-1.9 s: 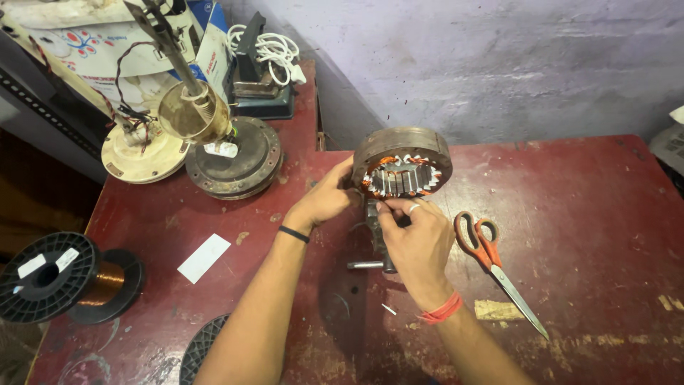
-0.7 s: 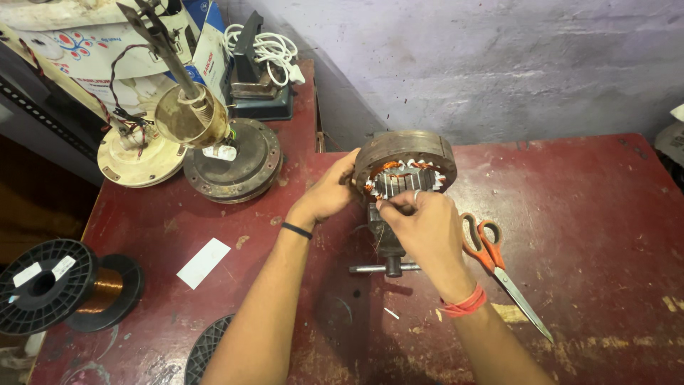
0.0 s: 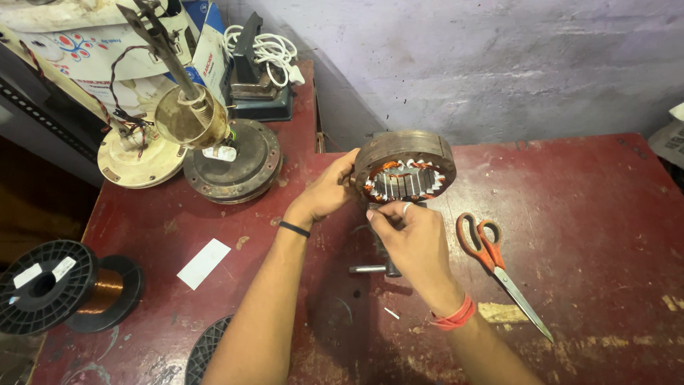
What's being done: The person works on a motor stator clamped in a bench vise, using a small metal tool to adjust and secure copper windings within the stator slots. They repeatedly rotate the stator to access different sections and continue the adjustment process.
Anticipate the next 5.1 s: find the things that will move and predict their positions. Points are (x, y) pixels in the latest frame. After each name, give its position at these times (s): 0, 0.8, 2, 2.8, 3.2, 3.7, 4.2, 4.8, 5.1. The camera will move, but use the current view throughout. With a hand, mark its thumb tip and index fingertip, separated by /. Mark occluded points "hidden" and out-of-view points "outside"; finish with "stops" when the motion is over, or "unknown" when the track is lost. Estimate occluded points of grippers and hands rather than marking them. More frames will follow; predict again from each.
left hand: (359, 196)/(381, 158) (379, 214)/(384, 157) (380, 208)/(387, 159) (376, 209)/(380, 153) (377, 208)/(386, 156) (377, 212)/(387, 172) stops
right hand: (372, 212)/(376, 218) (374, 230)/(377, 235) (394, 202)/(403, 165) (393, 201)/(406, 160) (393, 202)/(403, 164) (393, 209)/(397, 179) stops

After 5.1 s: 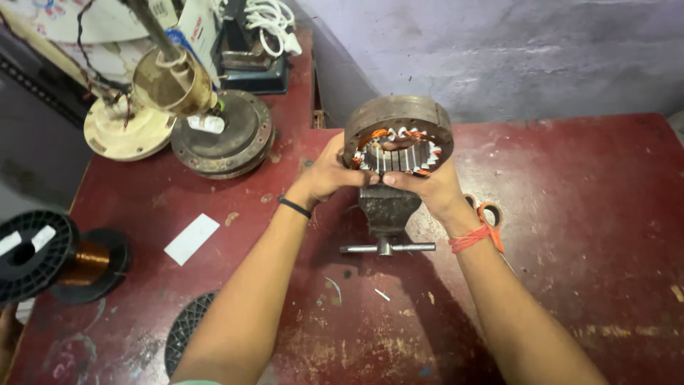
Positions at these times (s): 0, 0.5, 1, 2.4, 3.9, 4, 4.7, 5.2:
motor stator with copper windings: (399, 138) (401, 124) (400, 132) (398, 130) (399, 149) (399, 149) (401, 143) (401, 143)
left hand: (369, 181)/(382, 140) (372, 174)/(380, 128) (371, 176)/(381, 131) (375, 170)/(379, 133) (379, 189)/(367, 143) (379, 198)/(345, 144) (375, 256)/(363, 254) (360, 294)/(358, 287)
right hand: (385, 180)/(392, 144) (389, 169)/(399, 128) (387, 174)/(397, 133) (364, 209)/(359, 193) outside/(363, 367) (409, 340)/(387, 309) (380, 219)/(370, 195) (374, 212)/(375, 201)

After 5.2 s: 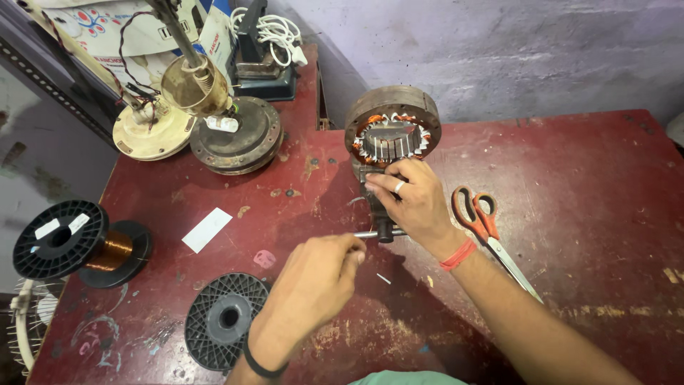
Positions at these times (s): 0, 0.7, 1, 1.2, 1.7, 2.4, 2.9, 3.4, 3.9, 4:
left hand: (357, 253)/(357, 250) (364, 170)/(367, 180) (364, 158)/(367, 166) (381, 166)/(378, 163) (375, 163)/(369, 173) (379, 148)/(377, 165) (385, 162)/(374, 170) stops
right hand: (370, 188)/(371, 178) (378, 186)/(376, 177) (394, 177)/(393, 171) (390, 172)/(389, 169) (447, 138)/(443, 154) (449, 59)/(398, 126) (415, 72)/(391, 117) (399, 117)/(396, 118) (394, 112)/(384, 114) (392, 107)/(382, 112)

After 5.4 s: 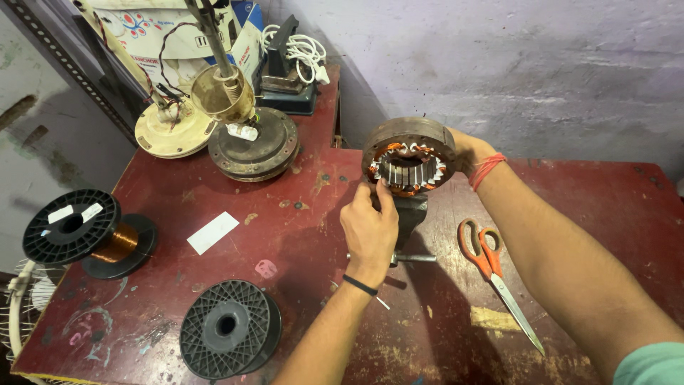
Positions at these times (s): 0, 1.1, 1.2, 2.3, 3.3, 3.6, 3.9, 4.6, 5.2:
left hand: (383, 180)/(380, 199) (379, 195)/(373, 211) (382, 194)/(375, 211) (382, 201)/(376, 221) (387, 183)/(385, 140) (387, 187)/(386, 150) (376, 175)/(383, 152) (387, 186)/(384, 151) (386, 192)/(382, 149)
right hand: (415, 144)/(407, 141) (406, 144)/(388, 132) (405, 147)/(386, 133) (400, 157)/(383, 136) (447, 173)/(421, 136) (422, 204)/(435, 197) (375, 192)/(389, 190) (370, 212)/(373, 217) (413, 182)/(457, 140)

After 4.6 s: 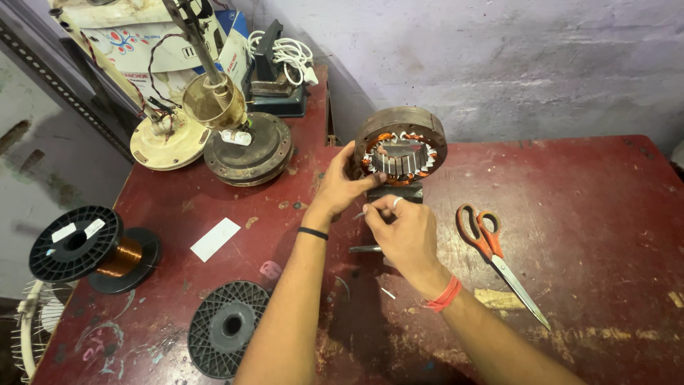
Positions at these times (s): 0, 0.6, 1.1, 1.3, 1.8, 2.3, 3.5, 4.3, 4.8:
motor stator with copper windings: (401, 145) (401, 145) (402, 145) (403, 146) (399, 142) (397, 144) (399, 151) (406, 148) (410, 129)
black spool with lattice top: (232, 327) (232, 327) (232, 327) (232, 327) (232, 327) (232, 327) (232, 327) (309, 234) (325, 227)
left hand: (383, 179)/(377, 144) (383, 184)/(375, 142) (380, 177)/(374, 143) (383, 178)/(375, 140) (381, 180)/(378, 142) (381, 180)/(379, 142) (281, 318)/(242, 234) (310, 230)/(291, 212) (328, 217)/(300, 203)
right hand: (368, 205)/(371, 209) (408, 172)/(448, 127) (389, 178)/(394, 150) (389, 181)/(392, 153) (389, 182)/(394, 150) (399, 215)/(403, 216) (402, 248)/(396, 243) (391, 236)/(387, 241) (397, 230)/(394, 234)

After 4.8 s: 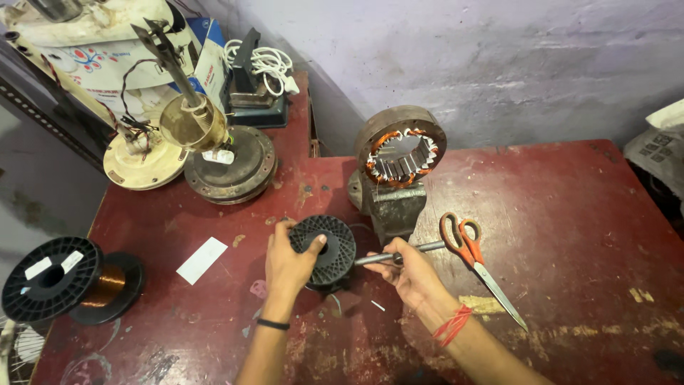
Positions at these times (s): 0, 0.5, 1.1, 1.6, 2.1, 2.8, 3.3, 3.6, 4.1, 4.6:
motor stator with copper windings: (401, 147) (407, 134) (401, 119) (397, 101) (394, 103) (392, 92) (386, 90) (387, 97) (391, 118) (393, 116)
metal bench vise: (394, 211) (402, 201) (399, 185) (396, 170) (388, 173) (386, 160) (384, 156) (383, 164) (387, 181) (387, 182)
black spool with lattice top: (323, 252) (326, 263) (327, 261) (327, 261) (327, 261) (327, 261) (331, 265) (375, 247) (377, 266) (381, 267)
left hand: (323, 237)/(294, 223) (330, 250)/(297, 218) (412, 205)/(351, 148) (397, 197)/(393, 135) (391, 166)/(346, 101) (406, 163)/(346, 122) (406, 158)/(344, 127) (404, 166)/(346, 129) (406, 186)/(347, 146) (402, 190)/(365, 153)
right hand: (392, 245)/(388, 249) (399, 240)/(395, 242) (396, 228)/(392, 232) (387, 212)/(382, 218) (375, 217)/(371, 222) (374, 206)/(364, 209) (347, 261)/(349, 261) (395, 252)/(394, 249) (396, 269)/(397, 266) (421, 229)/(430, 219)

